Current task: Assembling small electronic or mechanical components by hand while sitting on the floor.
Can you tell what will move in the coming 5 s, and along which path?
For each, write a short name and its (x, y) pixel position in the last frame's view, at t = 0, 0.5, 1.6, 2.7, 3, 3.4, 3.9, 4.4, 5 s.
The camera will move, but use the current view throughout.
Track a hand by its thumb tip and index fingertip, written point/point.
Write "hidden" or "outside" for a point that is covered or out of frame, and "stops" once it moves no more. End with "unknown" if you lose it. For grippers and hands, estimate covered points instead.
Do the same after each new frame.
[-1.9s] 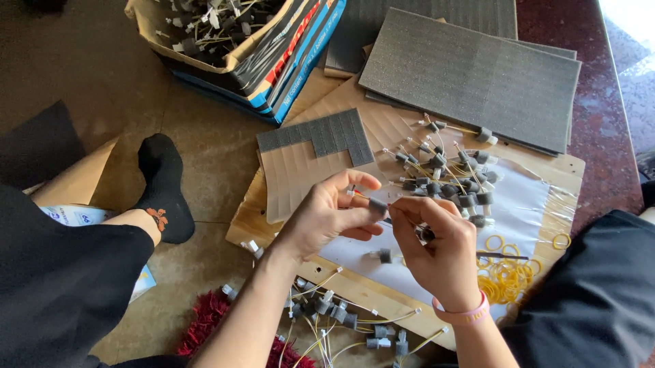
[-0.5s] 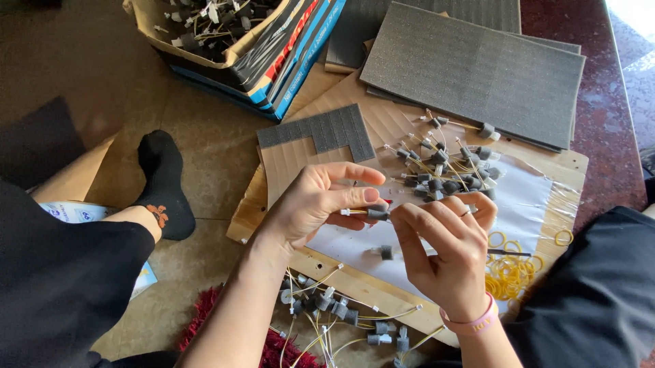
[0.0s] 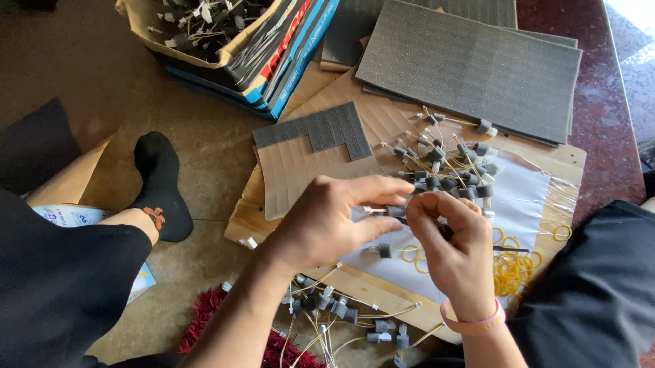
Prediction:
yellow wire with white plugs and foam: (401, 213) (425, 189) hidden hidden hidden hidden hidden hidden hidden
yellow wire with white plugs and foam: (387, 250) (387, 250) (368, 194) (373, 187) (371, 188) (375, 190) (381, 198) stops
small gray adhesive foam strip: (353, 150) (353, 150) (353, 150) (348, 141) (347, 139) (351, 155) (355, 201) stops
left hand: (394, 230)/(409, 185) (405, 188)/(406, 179) (382, 300)/(384, 289) (349, 145)/(349, 146) (333, 142)/(348, 136) (339, 143)/(358, 146) (351, 203)/(340, 203) (357, 204)/(350, 204) (367, 195)/(350, 203)
right hand: (412, 216)/(406, 217) (432, 202)/(424, 190) (367, 199)/(361, 192) (377, 202)/(367, 191) (377, 203)/(368, 193) (373, 202)/(366, 192) (377, 209)/(370, 182) (375, 208)/(374, 194) (379, 210)/(371, 195)

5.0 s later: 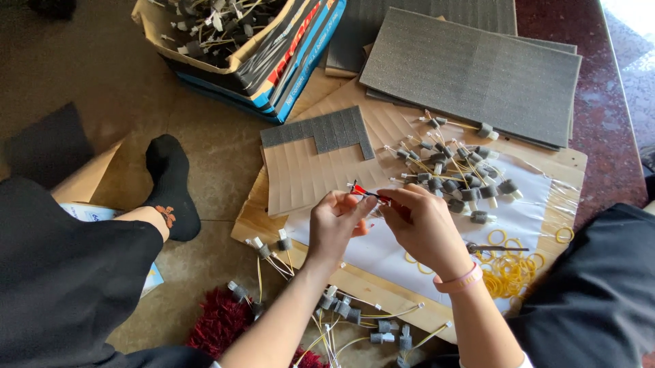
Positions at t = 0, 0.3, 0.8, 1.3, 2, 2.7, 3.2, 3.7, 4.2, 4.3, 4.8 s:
yellow wire with white plugs and foam: (385, 197) (387, 190) (391, 205) (385, 206) (392, 198) (400, 203) (408, 200) hidden hidden hidden hidden
yellow wire with white plugs and foam: hidden hidden hidden hidden hidden hidden hidden hidden (378, 213) (380, 231) (379, 197)
small gray adhesive foam strip: (366, 201) (374, 196) (380, 205) (372, 207) (382, 195) (395, 203) hidden hidden hidden hidden hidden
left hand: (374, 196)/(357, 204) (372, 216)/(388, 224) (375, 201)/(378, 190) (345, 158)/(373, 172) (369, 193)/(378, 174) (387, 212)/(394, 182) (400, 201)/(411, 203) (340, 256)/(338, 254) (361, 196)/(367, 189) (362, 191)/(364, 185) (353, 181)/(353, 181)
right hand: (386, 210)/(378, 195) (396, 196)/(390, 193) (401, 201)/(393, 201) (399, 204)/(385, 205) (402, 207)/(397, 198) (404, 207)/(405, 208) (406, 202)/(404, 214) (437, 178)/(437, 156) (371, 209)/(366, 187) (376, 205)/(370, 188) (377, 202)/(375, 174)

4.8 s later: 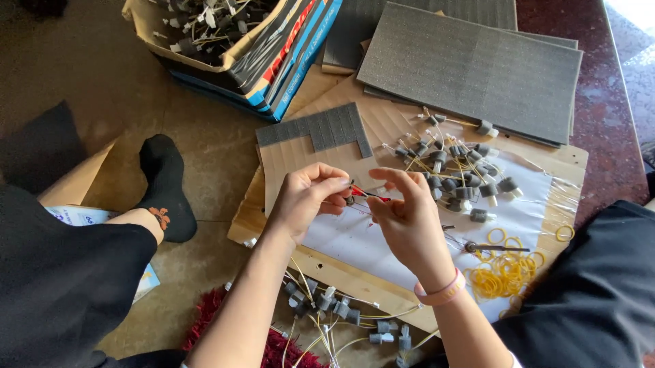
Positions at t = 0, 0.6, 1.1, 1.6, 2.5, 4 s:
yellow wire with white plugs and foam: (374, 196) (387, 200) (384, 200) (384, 199) (383, 202) (387, 210)
small gray adhesive foam strip: (365, 147) (365, 147) (359, 129) (361, 126) (354, 216) (359, 217)
left hand: (347, 180)/(347, 180) (370, 165)/(370, 143) (351, 138)/(365, 135) (350, 131)/(360, 130) (357, 206)/(350, 206) (375, 212)/(371, 190)
right hand: (372, 201)/(370, 174) (381, 210)/(375, 188) (380, 211)/(373, 189) (378, 210)/(375, 187) (376, 210)/(374, 195) (386, 209)/(383, 209)

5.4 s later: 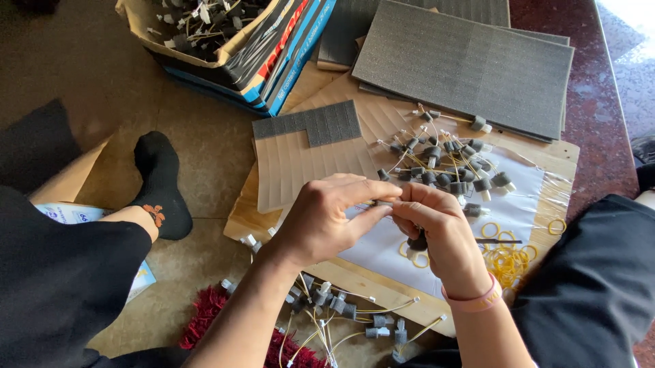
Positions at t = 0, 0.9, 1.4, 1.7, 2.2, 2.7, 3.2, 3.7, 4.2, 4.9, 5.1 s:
yellow wire with white plugs and foam: hidden (279, 240) (337, 220) (356, 187) (365, 185) (371, 194) (373, 204) (375, 201) (377, 200) (372, 196) (373, 193)
small gray adhesive foam strip: hidden hidden hidden hidden hidden hidden hidden hidden hidden (305, 128) (319, 122)
left hand: (389, 207)/(402, 194) (285, 234)/(282, 226) (383, 304)/(397, 272) (294, 141)/(300, 136) (305, 149)/(304, 142) (312, 153)/(307, 138) (303, 134)/(307, 136) (287, 138)/(303, 129) (314, 147)/(310, 139) (296, 127)/(296, 129) (307, 122)/(313, 123)
right hand: (395, 206)/(397, 220) (388, 218)/(373, 213) (371, 240)/(349, 213) (365, 200)/(360, 187) (381, 200)/(363, 177) (384, 216)/(370, 187) (371, 217)/(370, 198) (371, 214)/(371, 197) (371, 214)/(373, 196) (367, 209)/(367, 194) (370, 207)/(368, 188)

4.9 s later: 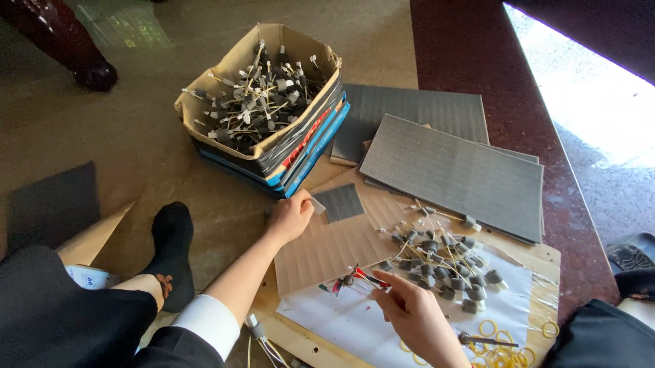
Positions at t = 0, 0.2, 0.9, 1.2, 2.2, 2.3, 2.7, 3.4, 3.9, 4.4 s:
yellow wire with white plugs and foam: (379, 281) (380, 279) (385, 279) (384, 280) (383, 282) (383, 282) (382, 281) (387, 291) (390, 287) (390, 293)
small gray adhesive foam strip: (316, 205) (332, 204) (395, 301) (380, 303) (369, 289) (369, 289) (369, 291) (380, 277) (386, 280) (383, 287)
left hand: (308, 204)/(307, 205) (321, 203)/(326, 205) (393, 314)/(387, 322) (375, 312)/(379, 319) (363, 292)/(369, 303) (363, 292)/(370, 304) (368, 285)/(368, 308) (350, 254)/(378, 277) (381, 299)/(381, 267) (364, 258)/(382, 260)
right hand: (374, 295)/(373, 278) (377, 292)/(375, 272) (394, 297)/(400, 244) (389, 300)/(381, 269) (384, 295)/(377, 277) (385, 296)/(377, 276) (386, 296)/(378, 278) (394, 302)/(390, 298) (398, 303)/(395, 291) (396, 303)/(394, 299)

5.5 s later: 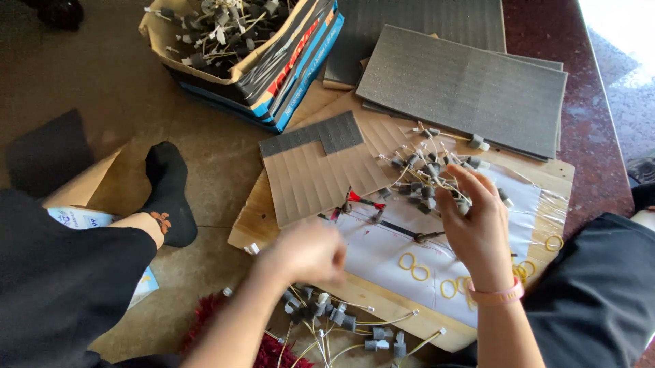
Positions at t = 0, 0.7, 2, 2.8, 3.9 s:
yellow wire with white plugs and foam: hidden (384, 239) (380, 203) (381, 204) (397, 216)
left hand: (342, 277)/(333, 271) (367, 218)/(372, 216) (335, 162)/(333, 145) (322, 156)/(325, 141) (387, 211)/(390, 210)
right hand: (440, 193)/(448, 166) (380, 208)/(360, 214) (375, 216)/(369, 187) (375, 214)/(373, 186) (390, 222)/(414, 163)

